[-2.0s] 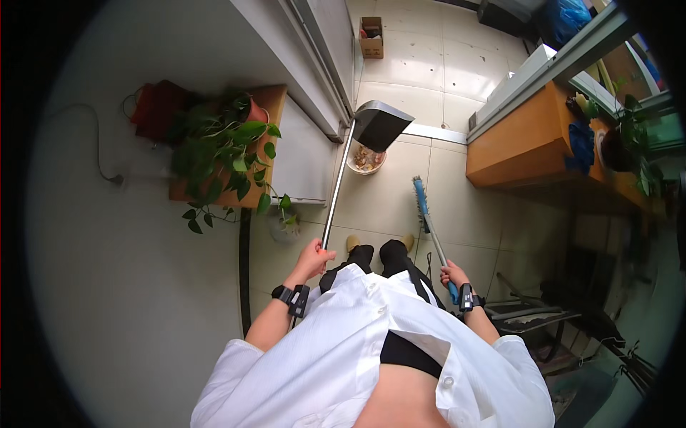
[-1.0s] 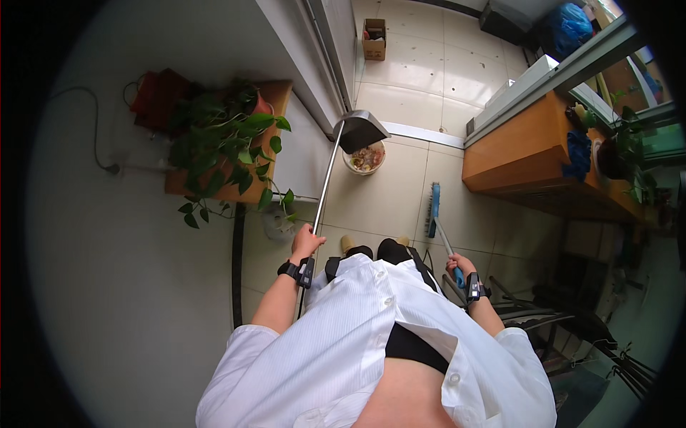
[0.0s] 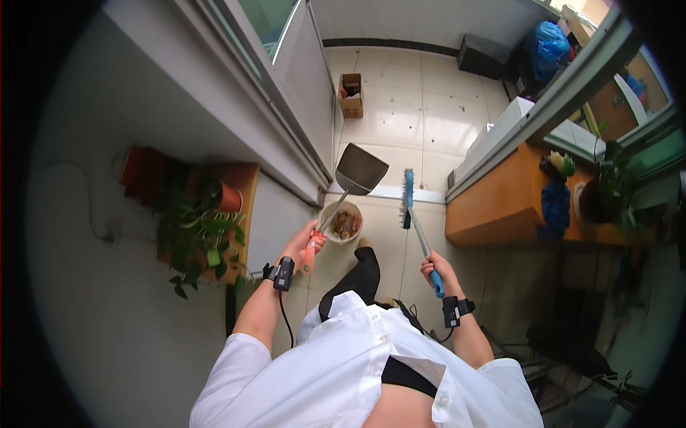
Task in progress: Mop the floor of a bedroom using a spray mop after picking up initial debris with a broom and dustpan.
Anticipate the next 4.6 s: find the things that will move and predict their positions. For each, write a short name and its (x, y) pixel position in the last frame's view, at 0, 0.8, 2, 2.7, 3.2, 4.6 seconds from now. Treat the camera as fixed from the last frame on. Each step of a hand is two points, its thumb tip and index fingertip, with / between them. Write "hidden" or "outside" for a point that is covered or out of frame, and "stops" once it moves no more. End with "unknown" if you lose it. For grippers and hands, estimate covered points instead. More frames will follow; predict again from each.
blue broom: (417, 227) (411, 159) (353, 124) (345, 138) stops
left hand: (317, 220)/(326, 235) (347, 144)/(348, 149) (336, 132)/(336, 135) (339, 136)/(339, 136) (335, 141)/(335, 145) (360, 247)/(366, 256)
right hand: (429, 252)/(431, 258) (421, 157)/(424, 159) (350, 106)/(352, 108) (335, 125)/(337, 128) (356, 121)/(356, 127) (364, 220)/(360, 217)

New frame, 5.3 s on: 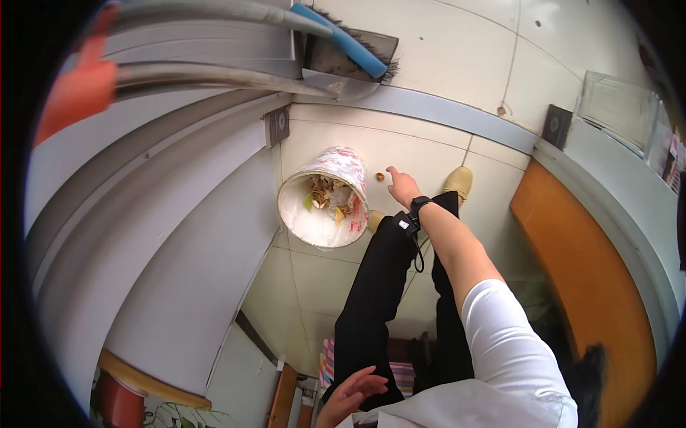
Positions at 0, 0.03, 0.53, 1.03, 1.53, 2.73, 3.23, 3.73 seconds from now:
small white waste bucket: (325, 200) (325, 200) (325, 200) (326, 198) (467, 132) (495, 48) stops
small brown debris scrap: (379, 177) (379, 177) (398, 171) hidden hidden hidden hidden hidden
left hand: (363, 393)/(372, 369) (362, 389)/(371, 365) (365, 404)/(375, 377) (370, 423)/(380, 395) (382, 427)/(393, 402) outside/(368, 422) outside (384, 427)/(384, 419)
right hand: (394, 185)/(391, 173) (390, 184)/(388, 173) (390, 171)/(393, 167) (365, 201)/(372, 180) (493, 167)/(485, 163) (515, 251)/(505, 249) (529, 302)/(519, 298) (403, 416)/(404, 402)

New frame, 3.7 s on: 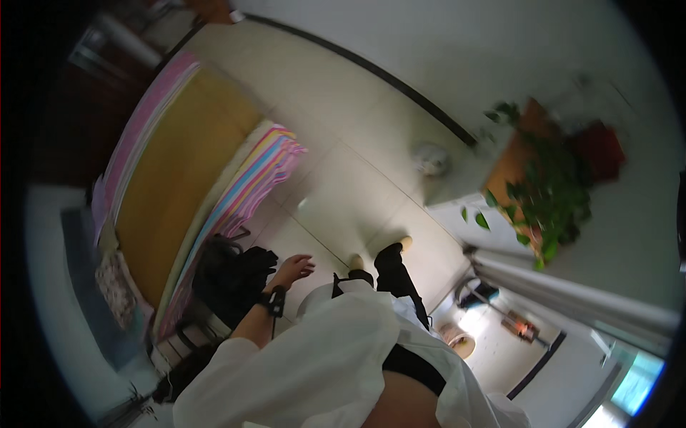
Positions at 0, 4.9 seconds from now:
left hand: (310, 262)/(314, 259) (169, 49)/(171, 50)
right hand: (436, 327)/(431, 323) (190, 10)/(190, 12)

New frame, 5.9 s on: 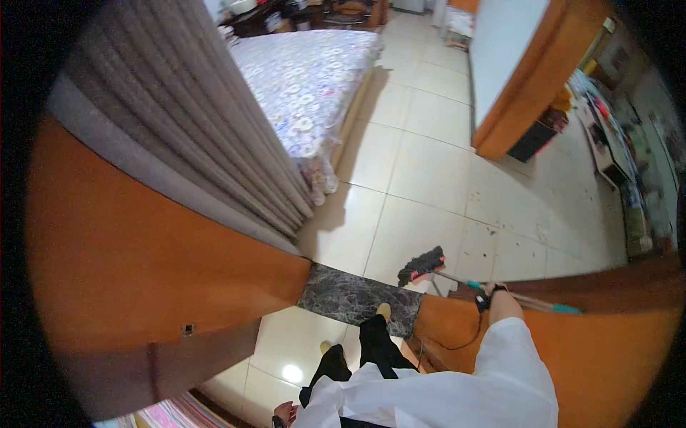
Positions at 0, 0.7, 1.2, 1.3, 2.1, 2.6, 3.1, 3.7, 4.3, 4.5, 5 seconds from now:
mop with teal handle: (474, 285) (444, 279) (386, 316) (361, 330) (228, 422) (176, 427) outside outside outside outside outside
left hand: (280, 414)/(281, 413) (301, 406)/(302, 401) outside outside outside outside outside outside outside outside outside
right hand: (460, 297)/(461, 296) (472, 278)/(474, 277) (430, 311)/(432, 302) (404, 331)/(407, 320) (247, 418)/(246, 415) outside outside outside outside outside outside

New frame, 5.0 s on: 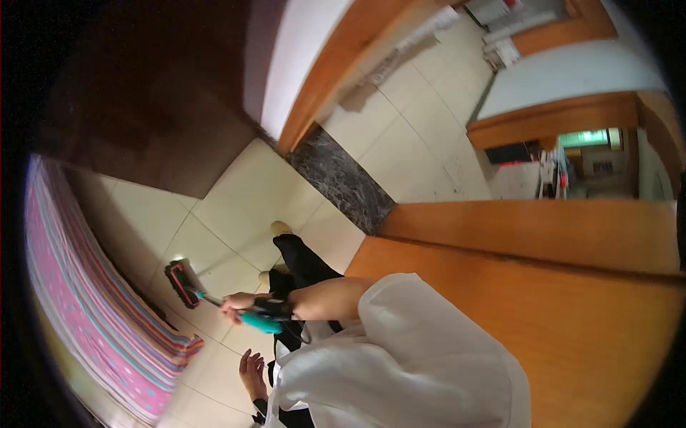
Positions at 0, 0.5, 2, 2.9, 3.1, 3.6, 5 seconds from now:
mop with teal handle: (206, 297) (371, 238) (177, 302) (111, 245) (85, 194) (65, 155) (70, 81)
left hand: (245, 356)/(244, 348) (258, 332)/(257, 324) (266, 344)/(263, 333) (156, 336)/(159, 324) (124, 333)/(127, 325) (84, 297)/(85, 291) unknown
right hand: (215, 306)/(219, 306) (416, 250)/(419, 256) (222, 290)/(229, 292) (142, 278)/(149, 283) (101, 222)/(106, 226) (75, 173)/(77, 176) (72, 98)/(79, 89)

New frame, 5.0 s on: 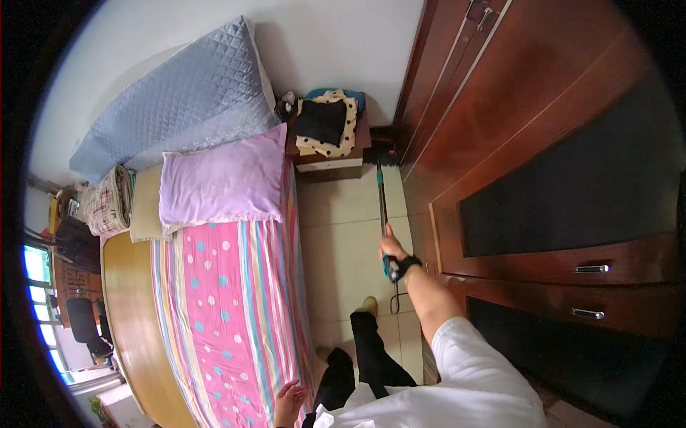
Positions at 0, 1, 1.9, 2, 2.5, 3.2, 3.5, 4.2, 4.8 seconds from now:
mop with teal handle: (381, 185) (387, 181) (397, 286) (393, 278) (357, 282) (331, 268) (321, 271) (336, 253) (387, 257)
left hand: (293, 386)/(297, 382) (278, 373)/(281, 369) (274, 374)/(277, 368) (275, 374)/(278, 368) (275, 381)/(278, 376) (271, 386)/(274, 380) (272, 389)/(275, 384) (273, 385)/(276, 380) (270, 383)/(274, 379)
right hand: (382, 236)/(391, 223) (385, 229)/(393, 219) (419, 368)/(427, 345) (416, 359)/(423, 335) (386, 358)/(393, 331) (355, 338)/(360, 310) (348, 342)/(352, 315) (383, 315)/(385, 288) (408, 321)/(418, 298)

